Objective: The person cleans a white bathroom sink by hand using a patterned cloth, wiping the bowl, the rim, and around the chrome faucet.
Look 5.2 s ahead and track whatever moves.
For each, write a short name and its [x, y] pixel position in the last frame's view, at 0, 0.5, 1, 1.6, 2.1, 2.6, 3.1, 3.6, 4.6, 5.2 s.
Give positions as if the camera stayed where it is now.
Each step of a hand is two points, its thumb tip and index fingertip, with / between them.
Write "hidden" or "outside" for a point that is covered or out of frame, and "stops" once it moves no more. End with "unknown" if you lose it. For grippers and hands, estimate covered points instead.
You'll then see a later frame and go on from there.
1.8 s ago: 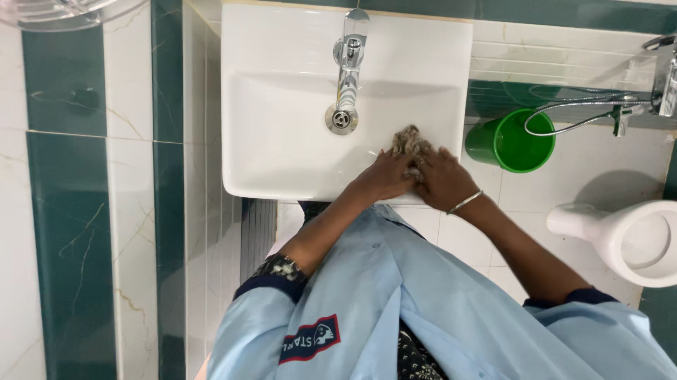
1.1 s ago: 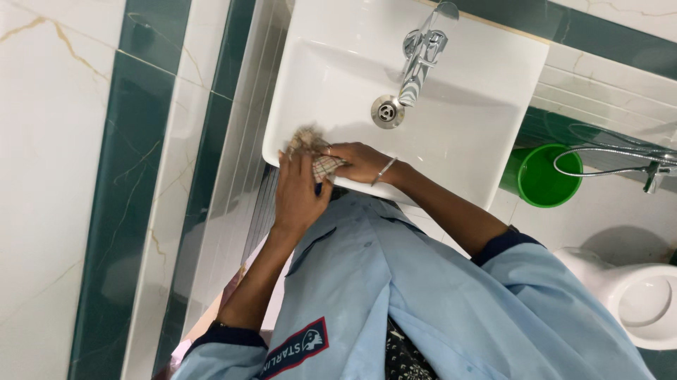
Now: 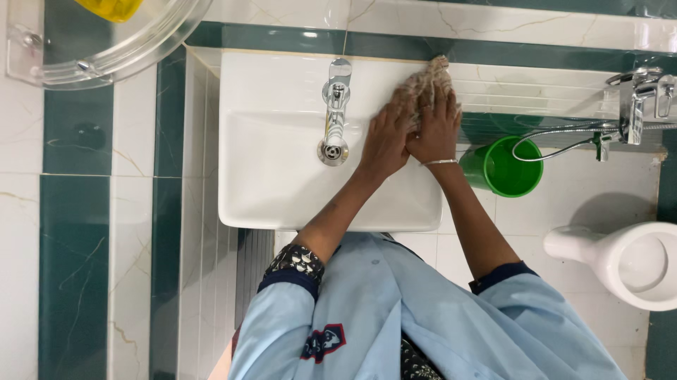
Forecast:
beige checked cloth: [425, 90] [413, 86] [330, 127] [235, 94] [355, 165] [296, 140] [347, 200] [307, 142] [297, 145] [399, 174]
left hand: [408, 141]/[405, 93] [396, 130]/[399, 97] [326, 150]/[325, 119] [239, 119]/[216, 94] [349, 174]/[336, 142] [298, 166]/[291, 139] [353, 216]/[347, 193] [322, 172]/[303, 140] [306, 171]/[293, 140] [396, 188]/[392, 151]
right hand: [406, 130]/[421, 88] [402, 125]/[417, 83] [336, 145]/[340, 117] [243, 114]/[236, 91] [363, 170]/[363, 146] [307, 172]/[297, 135] [363, 216]/[352, 197] [316, 181]/[312, 146] [306, 174]/[300, 140] [414, 184]/[401, 164]

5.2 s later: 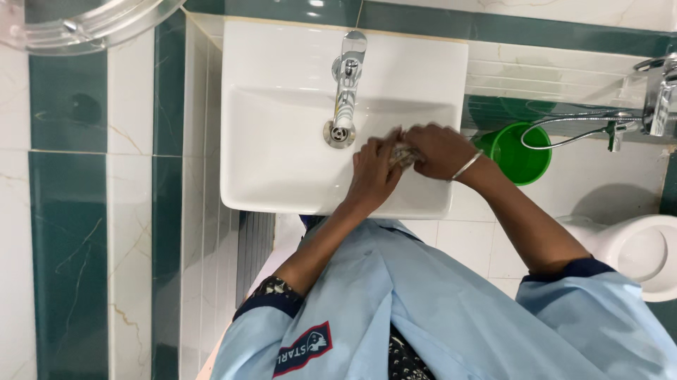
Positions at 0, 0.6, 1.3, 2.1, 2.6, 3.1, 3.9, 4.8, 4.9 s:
beige checked cloth: [403, 154] [431, 71] [428, 71] [269, 146] [376, 128] [261, 169] [264, 169] [265, 37] [231, 45]
left hand: [399, 168]/[397, 128] [413, 129]/[423, 84] [421, 124]/[432, 81] [281, 188]/[258, 154] [377, 159]/[368, 125] [276, 196]/[252, 172] [273, 190]/[247, 165] [269, 73]/[255, 38] [238, 73]/[220, 45]
right hand: [418, 166]/[406, 144] [412, 111]/[439, 66] [419, 106]/[439, 57] [286, 182]/[261, 148] [374, 157]/[388, 118] [286, 207]/[264, 169] [278, 205]/[265, 175] [263, 82]/[274, 48] [235, 85]/[240, 54]

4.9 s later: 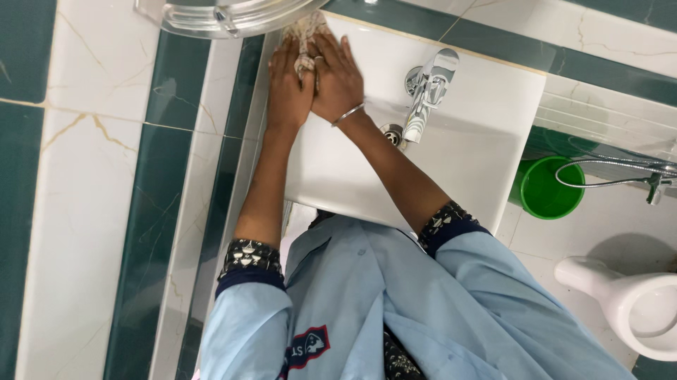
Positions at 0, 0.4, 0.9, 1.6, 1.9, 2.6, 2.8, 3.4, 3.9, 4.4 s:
beige checked cloth: [305, 42] [378, 51] [304, 73] [411, 168] [335, 111] [415, 143] [349, 119] [458, 199] [465, 92] [392, 133]
left hand: [305, 69]/[294, 40] [371, 82]/[370, 53] [311, 110]/[294, 76] [406, 190]/[406, 163] [334, 138]/[325, 105] [411, 175]/[406, 138] [349, 151]/[340, 116] [436, 205]/[438, 173] [432, 131]/[455, 99] [372, 140]/[378, 129]
right hand: [300, 80]/[310, 52] [359, 84]/[381, 57] [313, 112]/[311, 77] [405, 197]/[410, 168] [324, 148]/[327, 113] [410, 161]/[416, 133] [350, 148]/[351, 114] [448, 198]/[447, 184] [438, 129]/[465, 75] [367, 151]/[373, 131]

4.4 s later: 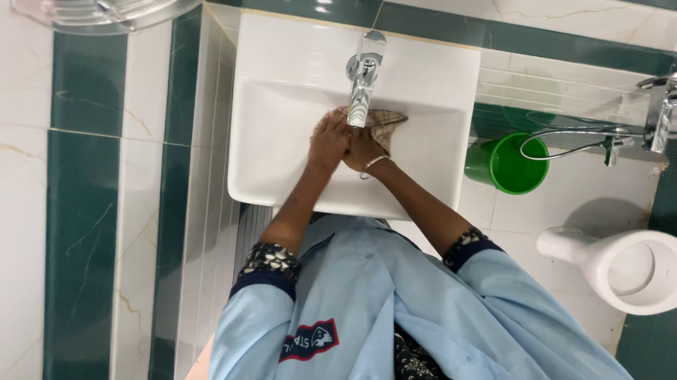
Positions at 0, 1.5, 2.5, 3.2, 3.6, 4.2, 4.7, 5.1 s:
beige checked cloth: [360, 129] [344, 192] [402, 196] [375, 108] [329, 57] [314, 127] [386, 145] [281, 132]
left hand: [342, 139]/[346, 127] [348, 210]/[333, 189] [402, 196]/[393, 182] [344, 151]/[358, 129] [298, 84]/[294, 41] [317, 162]/[303, 130] [369, 162]/[375, 135] [284, 171]/[272, 140]
right hand: [337, 151]/[341, 130] [348, 219]/[332, 185] [411, 220]/[400, 196] [369, 135]/[367, 107] [306, 93]/[335, 51] [326, 149]/[313, 124] [371, 184]/[371, 142] [281, 181]/[276, 135]

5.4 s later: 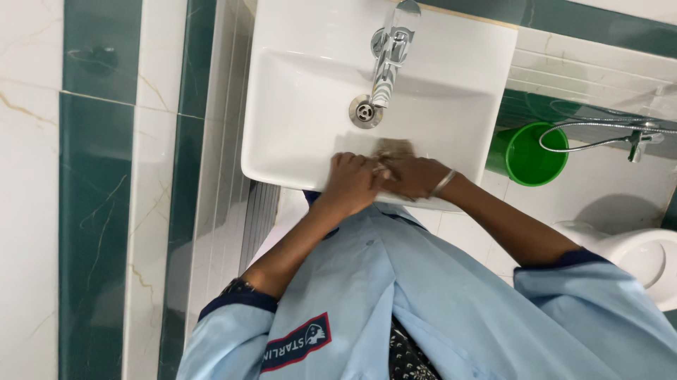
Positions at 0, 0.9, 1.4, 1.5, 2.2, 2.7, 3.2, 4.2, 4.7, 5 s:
beige checked cloth: [394, 161] [350, 161] [459, 45] [432, 31] [414, 51] [474, 98] [305, 106] [287, 124] [430, 130] [335, 106]
left hand: [382, 177]/[376, 163] [348, 169]/[337, 155] [413, 117]/[438, 78] [406, 114]/[415, 73] [414, 113]/[397, 92] [416, 143]/[433, 113] [304, 145]/[296, 113] [292, 166]/[285, 134] [417, 154]/[422, 123] [329, 130]/[327, 97]
right hand: [383, 181]/[390, 169] [353, 184]/[348, 167] [428, 102]/[440, 47] [406, 87]/[416, 32] [405, 92]/[412, 29] [448, 127]/[476, 91] [305, 158]/[297, 137] [293, 177]/[277, 127] [408, 170]/[423, 130] [325, 145]/[328, 98]

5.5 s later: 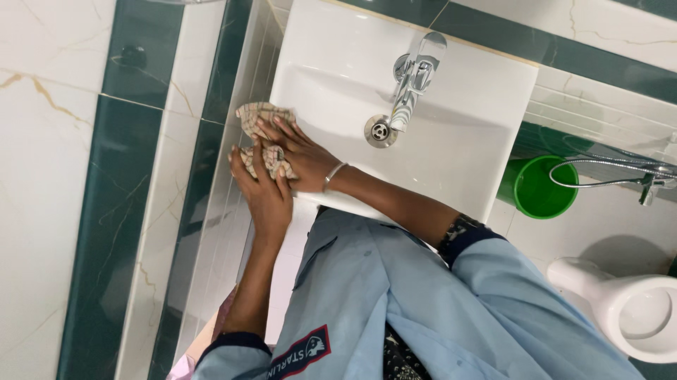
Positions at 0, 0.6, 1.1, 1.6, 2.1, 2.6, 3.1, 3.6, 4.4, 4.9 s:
beige checked cloth: [267, 140] [369, 63] [289, 87] [447, 158] [326, 106] [454, 192] [444, 82] [460, 83] [387, 117] [378, 182]
left hand: [279, 167]/[255, 142] [360, 94]/[362, 48] [306, 116]/[283, 88] [437, 179]/[445, 155] [320, 137]/[312, 114] [457, 197]/[439, 178] [437, 141]/[419, 101] [447, 153]/[444, 108] [379, 156]/[384, 125] [383, 168]/[367, 134]
right hand: [278, 184]/[257, 137] [339, 99]/[362, 60] [295, 126]/[291, 87] [424, 199]/[445, 165] [313, 163]/[316, 121] [461, 206]/[458, 189] [428, 132]/[429, 65] [430, 113]/[454, 65] [381, 145]/[389, 124] [392, 197]/[394, 189]

